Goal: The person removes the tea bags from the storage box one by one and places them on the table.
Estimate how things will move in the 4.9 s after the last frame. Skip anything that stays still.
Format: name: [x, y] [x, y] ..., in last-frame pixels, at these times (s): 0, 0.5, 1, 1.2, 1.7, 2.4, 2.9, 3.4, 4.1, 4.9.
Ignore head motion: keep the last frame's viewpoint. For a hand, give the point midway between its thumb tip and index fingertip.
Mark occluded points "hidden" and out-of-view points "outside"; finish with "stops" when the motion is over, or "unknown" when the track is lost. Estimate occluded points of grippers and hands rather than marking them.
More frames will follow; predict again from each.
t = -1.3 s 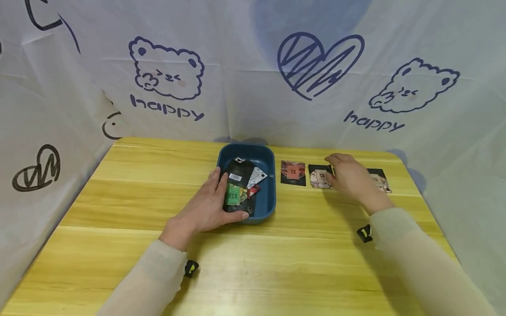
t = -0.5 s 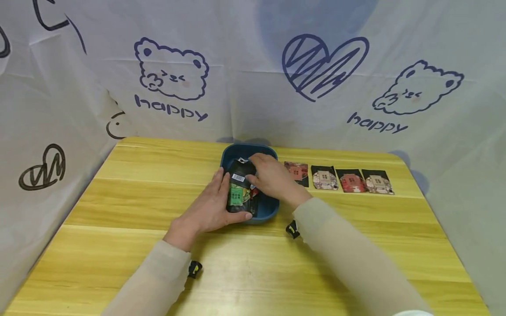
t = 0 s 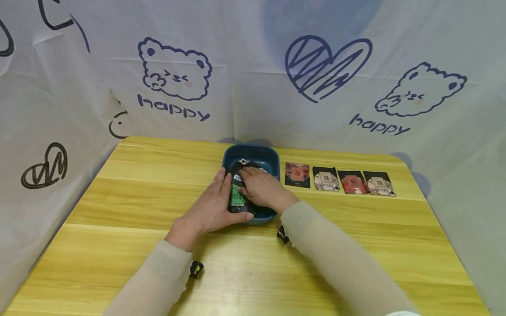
black tea bag with barcode: [239, 175] [239, 178] [239, 181] [240, 181] [239, 181] [240, 180] [261, 170] [300, 179] [296, 204] [295, 205]
right hand: [238, 179] [239, 184] [239, 181] [238, 177] [235, 179] [239, 176] [258, 167] [294, 177] [290, 201] [288, 202]

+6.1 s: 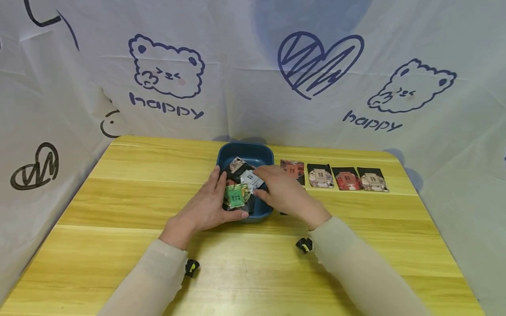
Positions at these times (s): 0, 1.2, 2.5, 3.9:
green tea bag: [236, 197] [233, 197] [252, 181] [323, 198]
right hand: [252, 182] [231, 193] [251, 180] [319, 196]

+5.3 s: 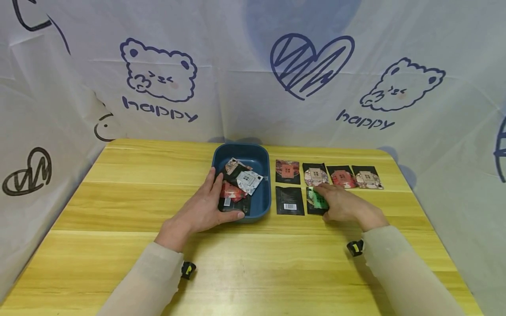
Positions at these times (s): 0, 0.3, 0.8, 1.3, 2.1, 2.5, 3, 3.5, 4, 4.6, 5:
white and black tea bag: [247, 180] [247, 180] [247, 180] [247, 180] [236, 175] [230, 186] [234, 186] [233, 185] [231, 191] stops
right hand: [312, 199] [312, 200] [305, 189] [264, 176] [237, 177] [232, 190] [236, 179] [233, 182] [231, 189] stops

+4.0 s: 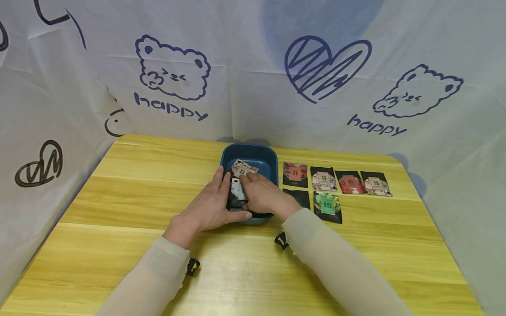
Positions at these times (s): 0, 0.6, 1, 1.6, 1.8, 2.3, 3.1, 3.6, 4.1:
white and black tea bag: [238, 191] [237, 190] [237, 191] [249, 180] [259, 177] [299, 179] [359, 204] [359, 209] [355, 208]
right hand: [238, 189] [239, 188] [239, 189] [249, 181] [258, 177] [294, 179] [350, 203] [351, 208] [348, 209]

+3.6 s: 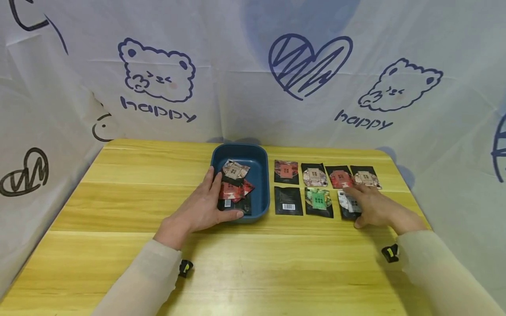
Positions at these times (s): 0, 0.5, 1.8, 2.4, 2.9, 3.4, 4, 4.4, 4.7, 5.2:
beige and black tea bag: [234, 172] [234, 172] [234, 172] [234, 172] [233, 173] [235, 182] [230, 183] stops
right hand: [341, 203] [339, 203] [294, 172] [234, 175] [223, 191] [233, 201] [229, 183] stops

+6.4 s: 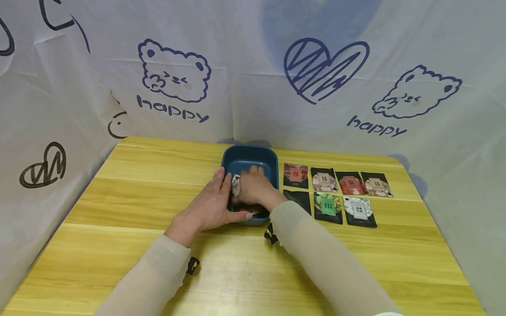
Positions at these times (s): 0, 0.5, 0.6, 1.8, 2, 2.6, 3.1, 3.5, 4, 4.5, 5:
beige and black tea bag: [236, 186] [239, 181] [239, 181] [312, 178] [339, 185] [384, 205] [389, 212] [386, 212] [385, 211] [390, 212] [390, 212]
right hand: [236, 184] [240, 180] [241, 180] [306, 178] [330, 183] [373, 200] [380, 207] [378, 207] [378, 207] [369, 198] [306, 178]

